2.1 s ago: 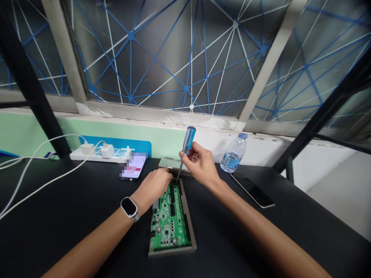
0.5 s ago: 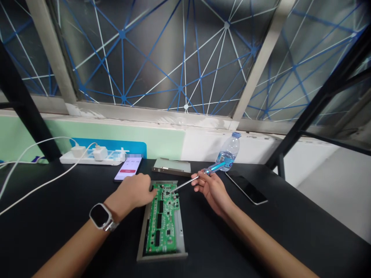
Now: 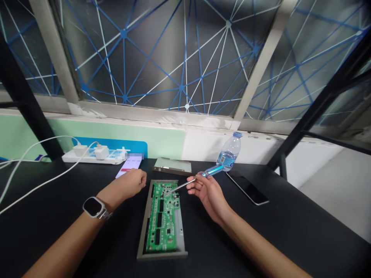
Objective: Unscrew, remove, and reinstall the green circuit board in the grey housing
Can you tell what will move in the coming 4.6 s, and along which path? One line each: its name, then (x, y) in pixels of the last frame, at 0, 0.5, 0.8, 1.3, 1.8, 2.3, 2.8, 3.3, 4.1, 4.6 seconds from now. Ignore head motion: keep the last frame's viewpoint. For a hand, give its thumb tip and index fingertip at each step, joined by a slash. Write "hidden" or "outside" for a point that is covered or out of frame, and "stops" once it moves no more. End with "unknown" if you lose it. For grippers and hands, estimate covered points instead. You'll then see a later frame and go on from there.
blue-handled screwdriver: (200, 177) (201, 179) (204, 177) (203, 178) (205, 178) (207, 177) (206, 173) (182, 142) (161, 150) (158, 150)
small screw: hidden (165, 181) (167, 175) (166, 175) (166, 175) (166, 174) (167, 175) (161, 176) (157, 181) hidden
left hand: (142, 185)/(141, 187) (165, 173)/(163, 177) (166, 172)/(164, 177) (165, 172)/(164, 176) (164, 172)/(164, 176) (165, 172)/(164, 176) (166, 175)/(165, 177) (160, 176)/(160, 179) (157, 179)/(158, 181) (158, 179)/(158, 180)
right hand: (196, 175)/(199, 176) (198, 175)/(202, 178) (201, 174)/(205, 176) (201, 174)/(205, 176) (202, 175)/(206, 176) (203, 174)/(207, 176) (204, 169)/(205, 173) (174, 142)/(175, 148) (155, 155)/(156, 161) (152, 157)/(154, 161)

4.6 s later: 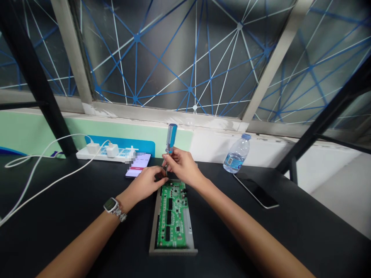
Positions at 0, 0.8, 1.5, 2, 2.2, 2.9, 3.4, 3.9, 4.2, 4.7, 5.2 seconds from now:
left hand: (168, 178)/(167, 179) (171, 172)/(172, 173) (172, 171)/(168, 170) (170, 170)/(174, 172) (172, 172)/(176, 169) (171, 171)/(171, 171) (173, 173)/(170, 171) (171, 172)/(173, 173) stops
right hand: (164, 156)/(165, 161) (163, 160)/(165, 159) (164, 160)/(168, 161) (166, 161)/(162, 158) (167, 161)/(163, 160) (164, 161)/(168, 160) (166, 161)/(168, 163) (165, 161)/(166, 162) (164, 159)/(170, 159) (168, 153)/(172, 152) (167, 154)/(173, 149)

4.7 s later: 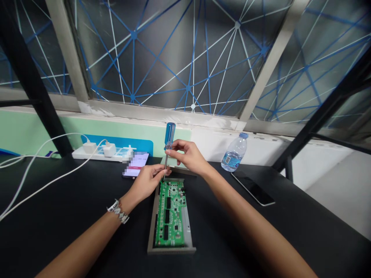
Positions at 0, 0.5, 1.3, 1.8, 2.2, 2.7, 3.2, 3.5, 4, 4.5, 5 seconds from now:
blue-handled screwdriver: (168, 148) (167, 149) (168, 148) (167, 149) (169, 149) (185, 140) (207, 171) (209, 174) (219, 171) stops
left hand: (169, 170)/(173, 170) (168, 171)/(172, 170) (168, 171)/(171, 172) (166, 172)/(169, 173) (166, 172)/(169, 175) (157, 171)/(158, 174) (148, 182)/(149, 182) (152, 179)/(154, 180) (178, 180)/(177, 180) stops
right hand: (166, 152)/(170, 151) (165, 152)/(171, 147) (166, 152)/(170, 149) (165, 151)/(170, 150) (165, 153)/(171, 148) (182, 138)/(185, 138) (207, 167)/(213, 166) (207, 170)/(214, 169) (215, 167)/(224, 169) stops

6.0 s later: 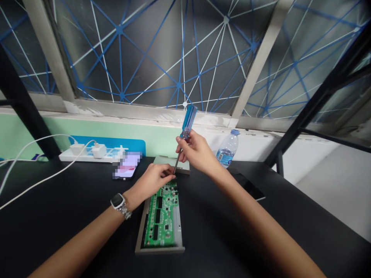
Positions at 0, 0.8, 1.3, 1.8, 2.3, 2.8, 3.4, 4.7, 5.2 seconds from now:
blue-handled screwdriver: (184, 139) (179, 148) stops
left hand: (175, 177)/(175, 177) (173, 178)/(175, 180) (177, 175)/(174, 175) (177, 171)/(179, 174) (178, 172)/(179, 171) (178, 170)/(175, 171) (180, 172)/(176, 168) (178, 171)/(175, 172) (176, 171)/(181, 173)
right hand: (177, 139)/(180, 143) (174, 151)/(176, 154) (172, 153)/(174, 156) (171, 154)/(174, 156) (172, 160)/(173, 163) (169, 159)/(174, 160) (170, 161)/(174, 162) (172, 160)/(177, 161) (171, 158)/(176, 160)

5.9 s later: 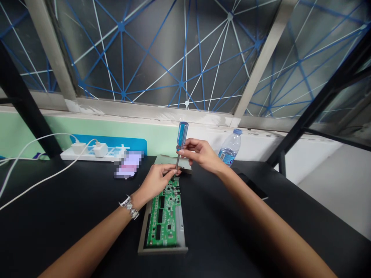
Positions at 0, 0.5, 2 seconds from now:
blue-handled screwdriver: (180, 148) (180, 149) (216, 178)
left hand: (179, 170)/(183, 170) (177, 171)/(183, 168) (157, 192)/(147, 199)
right hand: (180, 153)/(182, 150) (176, 151)/(185, 152) (201, 157)/(205, 154)

